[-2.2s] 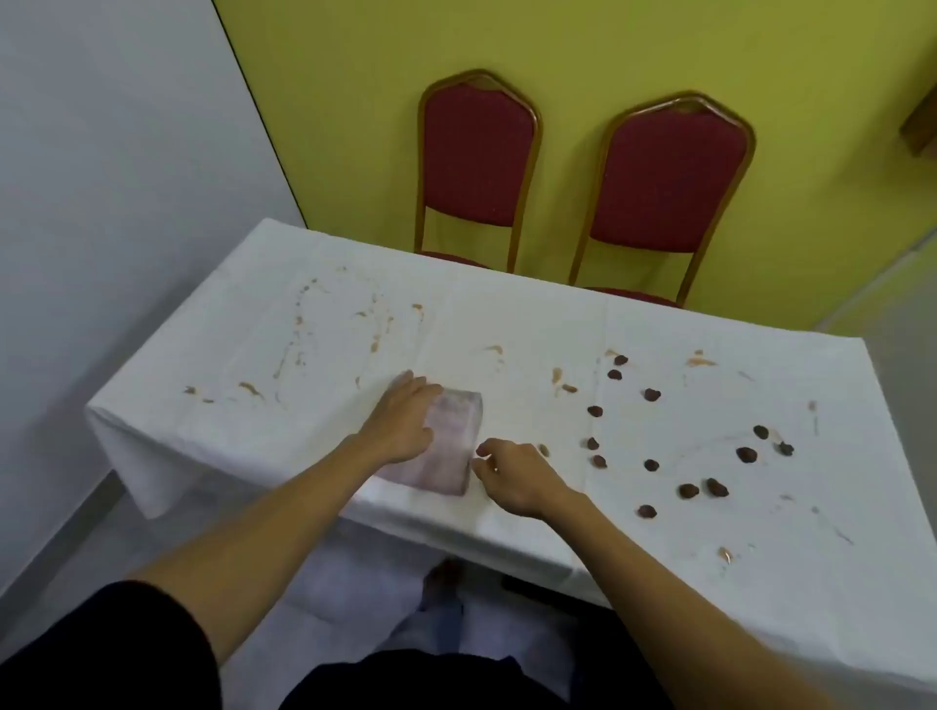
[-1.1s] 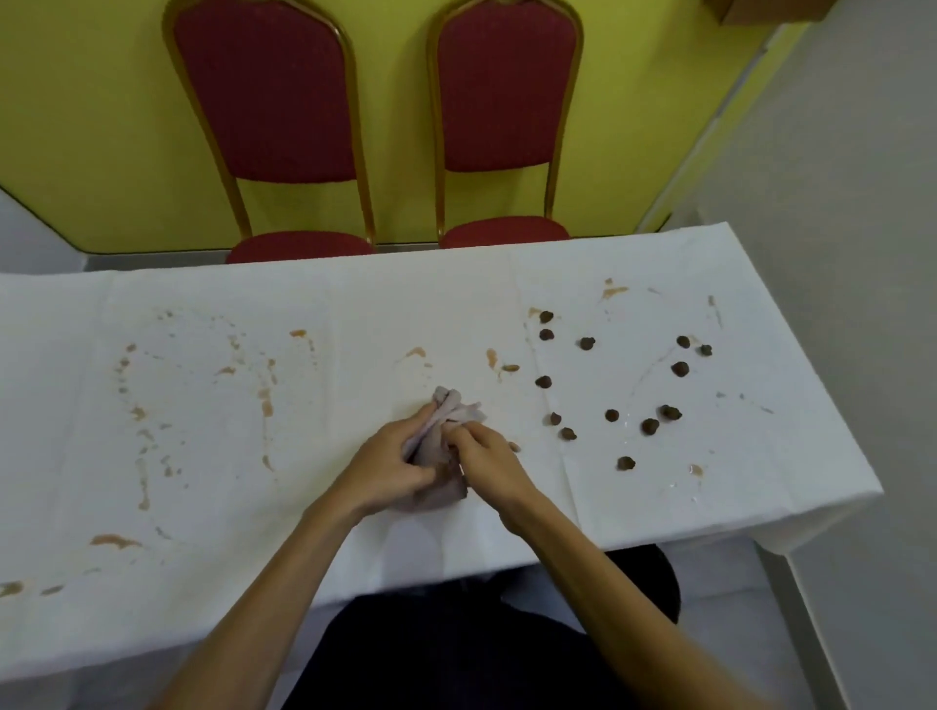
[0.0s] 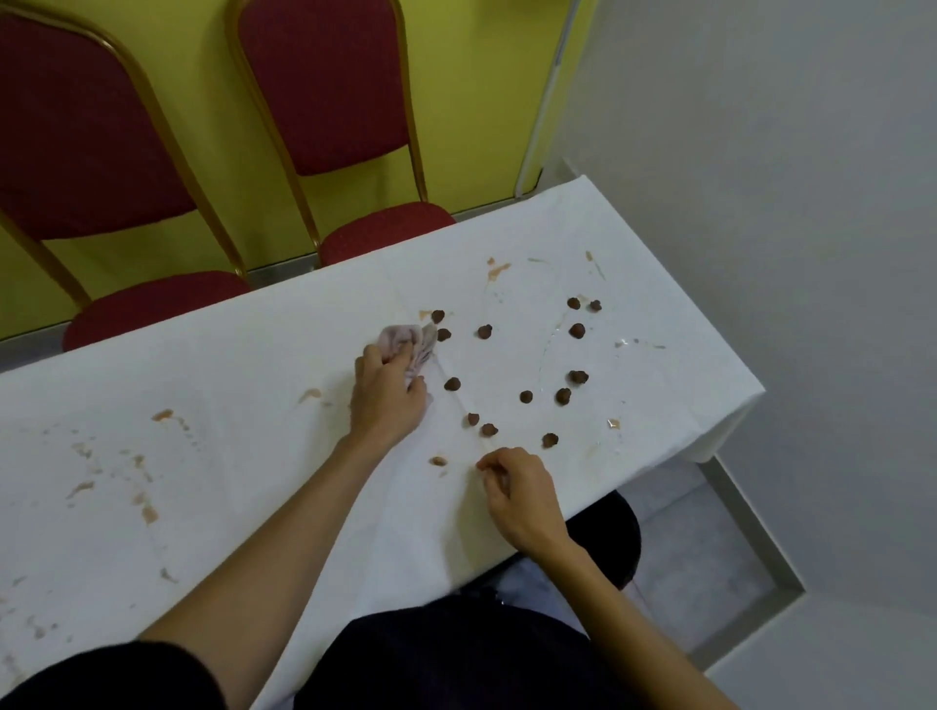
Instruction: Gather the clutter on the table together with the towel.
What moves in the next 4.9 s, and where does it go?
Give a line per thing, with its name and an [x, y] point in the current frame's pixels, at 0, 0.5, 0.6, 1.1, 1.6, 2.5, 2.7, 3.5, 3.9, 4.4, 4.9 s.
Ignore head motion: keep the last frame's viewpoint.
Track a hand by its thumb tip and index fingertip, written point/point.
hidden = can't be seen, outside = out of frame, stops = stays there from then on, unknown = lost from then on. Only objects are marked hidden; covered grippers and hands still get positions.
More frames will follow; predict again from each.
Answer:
pale pink towel: [406, 356] [398, 424] [398, 446] [452, 376] [435, 305] [509, 383] [522, 380] [562, 289] [606, 277] [597, 342] [602, 345]
small brown scrap: [452, 385] [452, 385] [452, 385] [452, 385] [452, 385] [519, 408] [530, 413] stops
small brown scrap: [526, 397] [526, 397] [526, 397] [526, 397] [526, 397] [533, 405] [546, 411] stops
small brown scrap: [578, 378] [578, 378] [578, 378] [578, 378] [578, 378] [578, 378] [578, 378] [578, 378] [578, 378] [568, 370] [557, 383]
small brown scrap: [577, 331] [577, 331] [577, 331] [577, 331] [577, 331] [577, 331] [577, 331] [577, 331] [577, 331] [563, 373] hidden
small brown scrap: [594, 306] [594, 306] [594, 306] [594, 306] [594, 306] [594, 306] [594, 306] [594, 306] [596, 305] [578, 376] [571, 376]
left hand: [418, 374]/[405, 337] [399, 441]/[383, 410] [405, 463]/[386, 426] [453, 379]/[438, 348] [441, 326]/[437, 302] [495, 411]/[513, 379] [504, 398]/[519, 367] [541, 299]/[551, 292] [580, 285]/[595, 279] [565, 334]/[585, 345] [574, 349]/[601, 353]
right hand: [491, 472]/[477, 468] [504, 473]/[492, 471] [506, 474]/[493, 471] [557, 470]/[545, 467] [569, 462]/[560, 464] [566, 466]/[585, 429] [579, 462]/[591, 428] [653, 401]/[669, 380] [653, 406]/[669, 381] stops

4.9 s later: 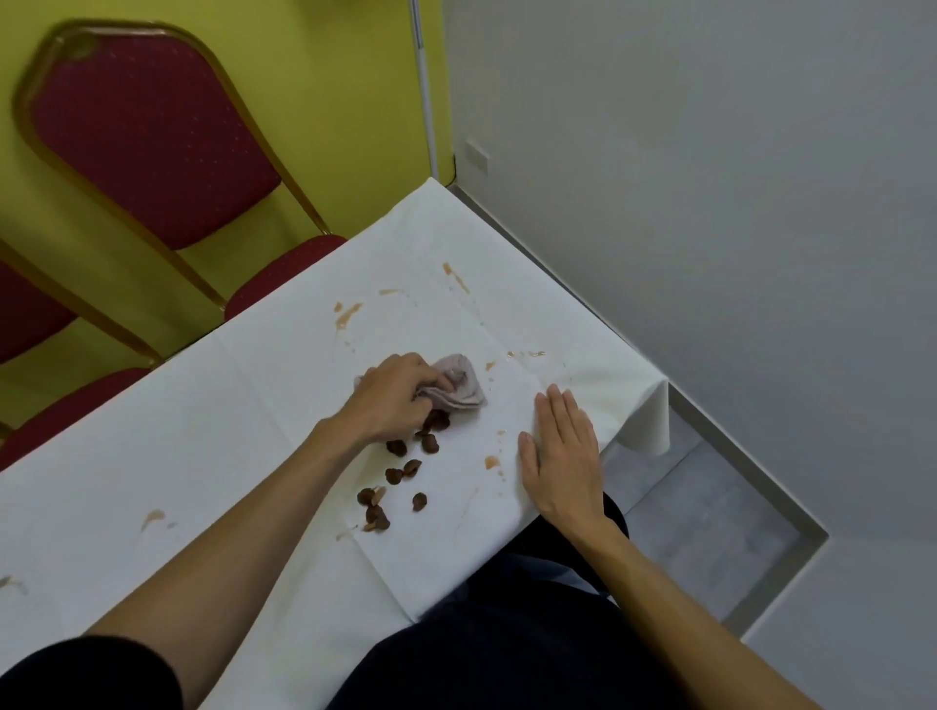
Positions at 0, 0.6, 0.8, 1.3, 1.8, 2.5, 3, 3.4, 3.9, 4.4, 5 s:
pale pink towel: [448, 385] [402, 403] [413, 442] [386, 443] [383, 463] [363, 522] [331, 546] [388, 535] [350, 551] [363, 542] [317, 535]
small brown scrap: [419, 502] [419, 502] [421, 503] [460, 525] stops
small brown scrap: [429, 444] [425, 468] hidden hidden hidden hidden hidden hidden hidden hidden hidden
small brown scrap: [438, 420] [416, 451] hidden hidden hidden hidden hidden hidden hidden hidden hidden
left hand: [418, 398]/[455, 390] [378, 429]/[406, 409] [393, 461]/[421, 451] [375, 461]/[389, 434] [371, 472]/[388, 441] [352, 515]/[363, 499] [346, 566]/[338, 539] [396, 551]/[396, 521] [343, 553]/[321, 515] [395, 546]/[339, 522] [329, 566]/[302, 540]
right hand: [530, 435]/[549, 396] [529, 434]/[548, 395] [529, 434]/[548, 395] [529, 434]/[550, 395] [530, 435]/[549, 396] [532, 449]/[547, 408] [523, 546]/[530, 499] [510, 575]/[526, 507] [513, 588]/[527, 513] stops

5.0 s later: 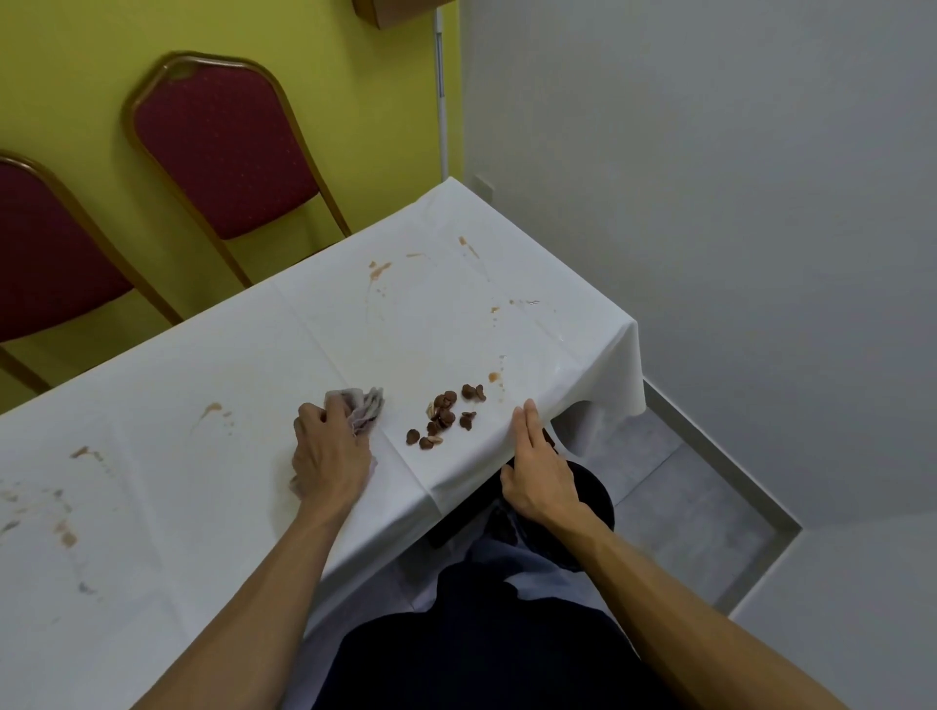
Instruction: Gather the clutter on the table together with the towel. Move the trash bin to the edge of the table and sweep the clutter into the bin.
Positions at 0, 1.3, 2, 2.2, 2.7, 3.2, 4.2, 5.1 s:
pale pink towel: [351, 419] [328, 451] stops
trash bin with black liner: [565, 507] [565, 507] [565, 507] [565, 507] [567, 504] [585, 521] [618, 528] [543, 512]
left hand: [361, 438]/[342, 412] [456, 492]/[443, 449] [570, 539]/[562, 518] [576, 553]/[574, 536] [535, 529]/[527, 505] [548, 536]/[541, 504] [540, 583]/[526, 494] [413, 457]/[400, 429]
right hand: [510, 466]/[525, 406] [508, 467]/[521, 408] [625, 580]/[630, 559] [616, 571]/[625, 563] [594, 542]/[603, 532] [615, 574]/[623, 556] [670, 587]/[676, 521] [603, 557]/[618, 489]

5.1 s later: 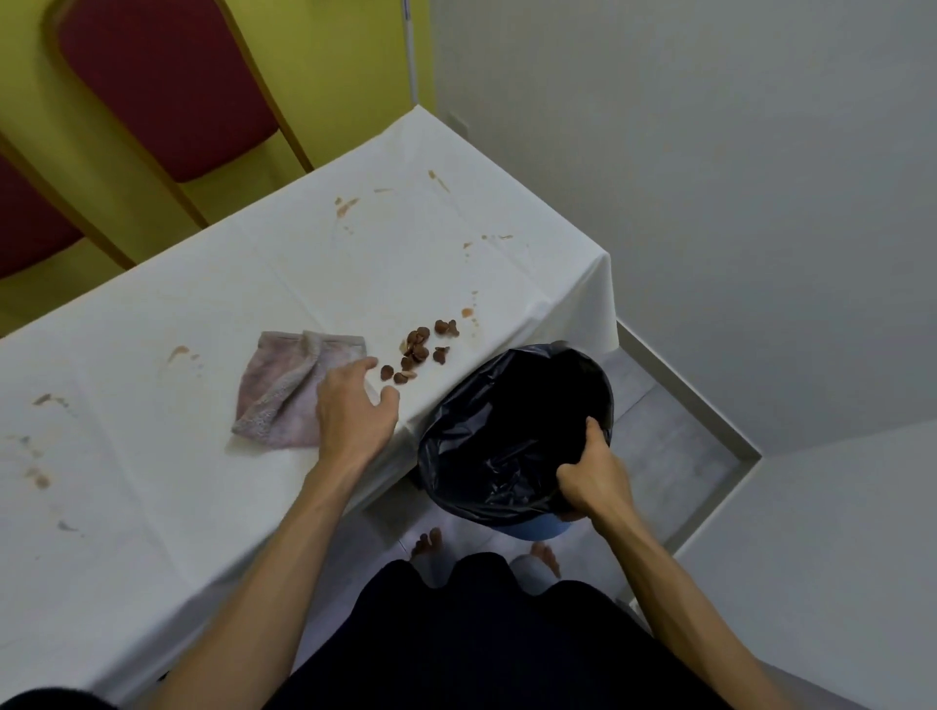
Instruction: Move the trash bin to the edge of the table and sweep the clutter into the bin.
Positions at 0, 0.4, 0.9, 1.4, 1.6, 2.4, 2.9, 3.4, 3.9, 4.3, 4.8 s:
pale pink towel: [297, 388] [305, 380] [305, 372] [365, 324] [384, 331] [441, 284] [450, 352] [407, 349] [374, 345] stops
trash bin with black liner: [515, 436] [514, 435] [508, 438] [513, 433] [512, 433] [518, 435] [516, 434] [511, 438] [507, 460] [519, 458] [573, 477]
left hand: [386, 388]/[372, 362] [356, 391]/[322, 365] [314, 365]/[312, 349] [379, 321]/[380, 303] [390, 335]/[400, 313] [446, 285]/[459, 262] [457, 360]/[468, 338] [410, 352]/[425, 326] [407, 409]/[419, 385] [439, 472]/[450, 451] [498, 497]/[504, 465]
right hand: [571, 475]/[587, 414] [574, 471]/[590, 414] [570, 473]/[579, 419] [577, 463]/[579, 416] [576, 464]/[581, 416] [588, 461]/[600, 409] [587, 463]/[598, 414] [571, 475]/[579, 430] [556, 524]/[572, 473] [587, 529]/[596, 463] [633, 540]/[633, 483]

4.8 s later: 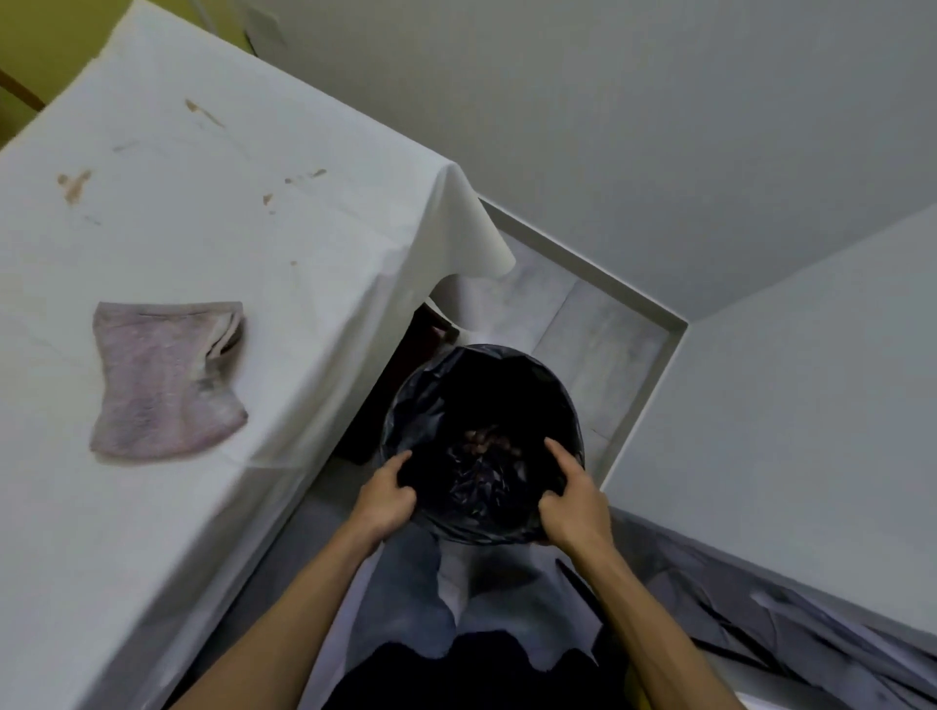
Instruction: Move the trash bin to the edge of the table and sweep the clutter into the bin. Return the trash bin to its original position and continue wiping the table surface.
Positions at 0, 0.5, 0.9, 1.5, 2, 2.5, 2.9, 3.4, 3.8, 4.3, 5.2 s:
pale pink towel: [167, 378] [167, 378] [167, 378] [167, 378] [167, 378] [167, 378] [167, 378] [167, 378] [186, 364] [281, 273] [227, 284]
trash bin with black liner: [482, 444] [473, 442] [463, 405] [468, 406] [475, 396] [475, 396] [475, 396] [475, 396] [475, 396] [475, 396] hidden
left hand: [407, 491]/[409, 449] [424, 472]/[417, 436] [421, 436]/[415, 410] [430, 438]/[424, 421] [442, 469]/[451, 434] [290, 548]/[296, 524] [93, 525]/[101, 497] [48, 438]/[50, 408] [145, 347]/[130, 348] [150, 324]/[107, 306] [145, 354]/[105, 332]
right hand: [555, 497]/[546, 432] [518, 470]/[530, 431] [505, 432]/[512, 397] [511, 432]/[518, 409] [499, 475]/[498, 445] [395, 506]/[387, 497] [260, 488]/[248, 485] [206, 358]/[247, 365] [182, 343]/[216, 331] [277, 233]/[299, 186] [216, 329]/[189, 277]

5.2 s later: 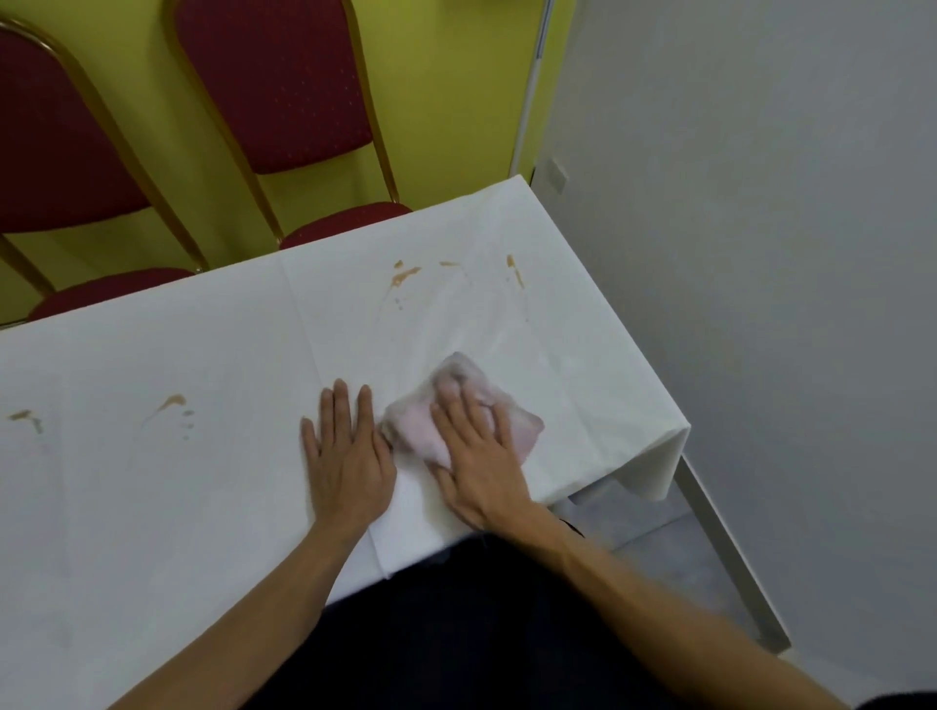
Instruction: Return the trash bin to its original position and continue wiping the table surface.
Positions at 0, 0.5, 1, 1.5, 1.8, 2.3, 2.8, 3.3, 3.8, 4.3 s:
pale pink towel: [461, 416] [494, 368] [469, 323] [362, 344] [435, 246] [350, 342] [504, 249] [499, 284] [399, 437] [426, 426]
left hand: [374, 432]/[357, 394] [343, 405]/[314, 374] [316, 395]/[293, 368] [317, 395]/[296, 370] [317, 396]/[293, 365] [318, 397]/[297, 370] [318, 397]/[295, 367] [320, 395]/[296, 368] [322, 397]/[296, 369] [341, 446]/[309, 411]
right hand: [437, 454]/[443, 399] [460, 395]/[471, 350] [448, 339]/[444, 310] [329, 369]/[321, 347] [414, 252]/[405, 230] [334, 372]/[331, 350] [487, 264]/[486, 238] [508, 310]/[492, 278] [410, 490]/[380, 460] [426, 483]/[404, 448]

